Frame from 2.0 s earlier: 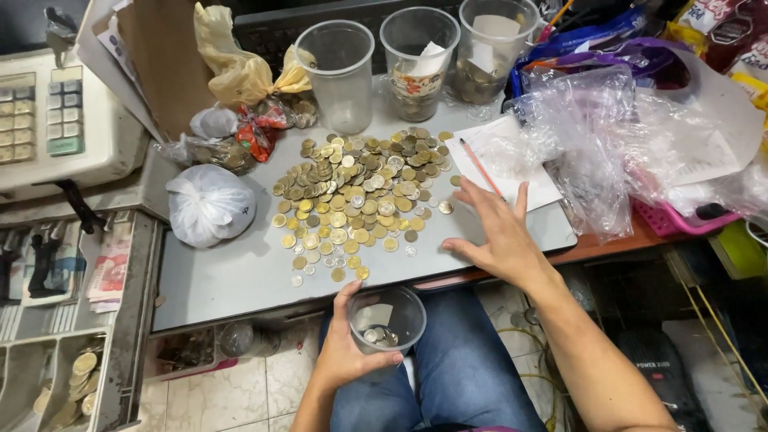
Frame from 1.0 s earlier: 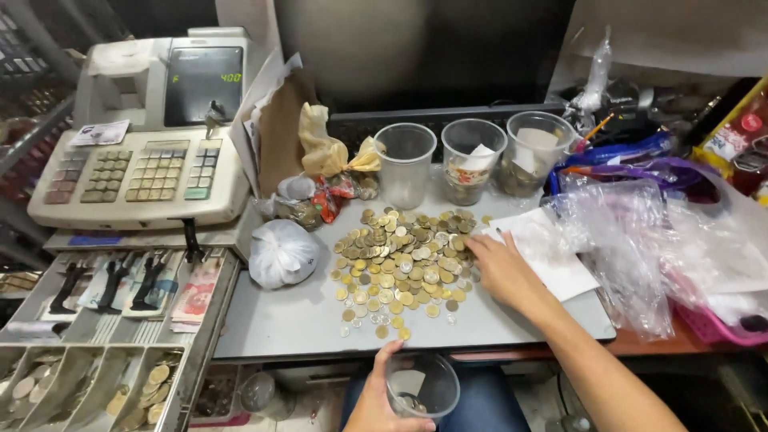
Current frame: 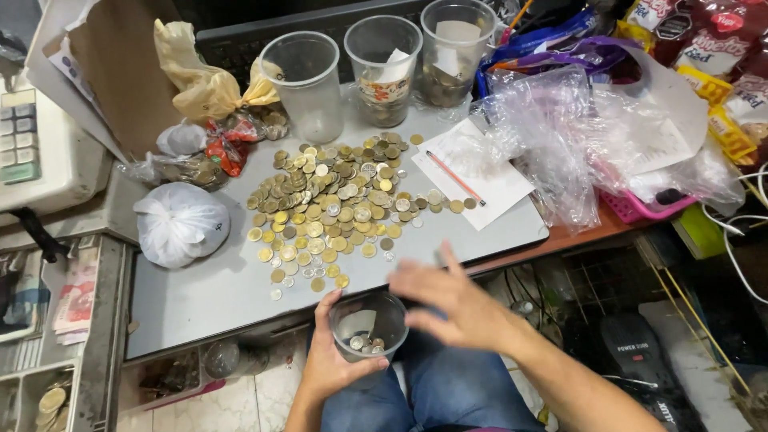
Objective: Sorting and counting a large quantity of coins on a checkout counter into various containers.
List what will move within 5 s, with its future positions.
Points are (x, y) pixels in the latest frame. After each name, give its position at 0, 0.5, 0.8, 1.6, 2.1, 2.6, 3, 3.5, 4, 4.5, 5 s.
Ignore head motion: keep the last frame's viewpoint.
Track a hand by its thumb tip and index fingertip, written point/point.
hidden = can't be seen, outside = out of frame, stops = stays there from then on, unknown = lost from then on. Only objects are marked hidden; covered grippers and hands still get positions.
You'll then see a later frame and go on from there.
clear plastic cup with coins and a paper slip: (368, 326) (371, 327) (371, 327) (372, 327) (371, 328) (371, 328) (346, 347) (185, 323) (161, 283) stops
orange-red pencil: (455, 178) (455, 178) (455, 178) (455, 178) (455, 178) (455, 178) (455, 178) (455, 178) (450, 161) (503, 133) (539, 122)
crumpled clear plastic bags: (550, 138) (550, 138) (550, 138) (550, 138) (550, 138) (550, 138) (550, 138) (550, 138) (550, 138) (566, 120) (564, 137)
left hand: (386, 363)/(340, 291) (386, 364)/(342, 292) (387, 362)/(343, 290) (387, 364)/(344, 292) (387, 364)/(343, 293) (390, 364)/(344, 293) (372, 383)/(310, 338) (216, 338)/(87, 332) (201, 308)/(34, 334) (303, 312)/(238, 308) (466, 247)/(456, 225)
right hand: (406, 321)/(388, 284) (416, 315)/(406, 281) (410, 266)/(415, 218) (413, 235)/(431, 183) (422, 265)/(436, 211) (406, 312)/(396, 274) (429, 287)/(422, 262) (488, 190)/(486, 177) (469, 181)/(452, 173) (512, 147)/(483, 130) (500, 123)/(506, 111)

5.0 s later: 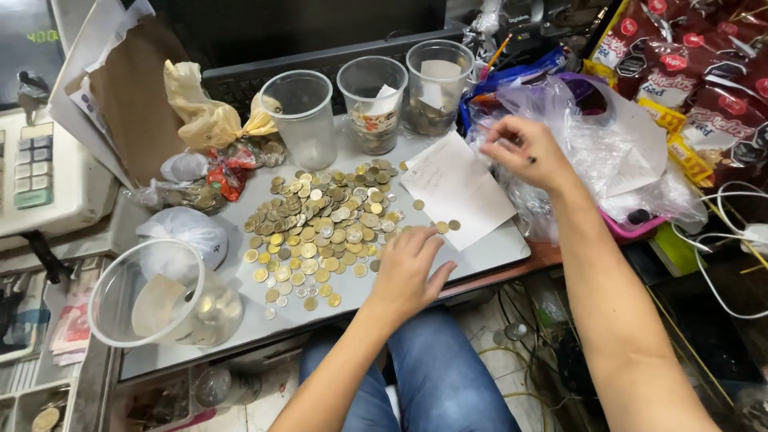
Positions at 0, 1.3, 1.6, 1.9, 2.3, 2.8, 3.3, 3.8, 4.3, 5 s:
orange-red pencil: (514, 148) (471, 177) (475, 177) (475, 176) (477, 175) (477, 176) (480, 175) (485, 171) (485, 171) (462, 171)
left hand: (452, 263)/(442, 243) (475, 264)/(455, 227) stops
right hand: (479, 148)/(484, 138) (445, 191)/(447, 190) (447, 191)/(449, 189) (449, 190)/(451, 189) (452, 188)/(453, 187) (454, 188)/(454, 188) (457, 186)/(456, 186) (463, 182)/(461, 183) (464, 182)/(461, 183) (438, 185)/(442, 185)

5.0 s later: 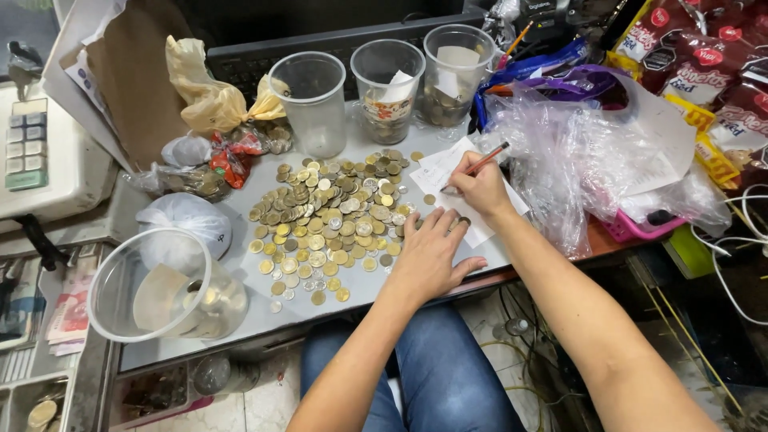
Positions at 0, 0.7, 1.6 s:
orange-red pencil: (476, 166) (460, 164) (436, 184)
left hand: (487, 261)/(467, 225) (485, 261)/(465, 224) (434, 353)/(428, 332)
right hand: (449, 180)/(454, 180) (433, 172)/(434, 167) (377, 236)/(357, 211)

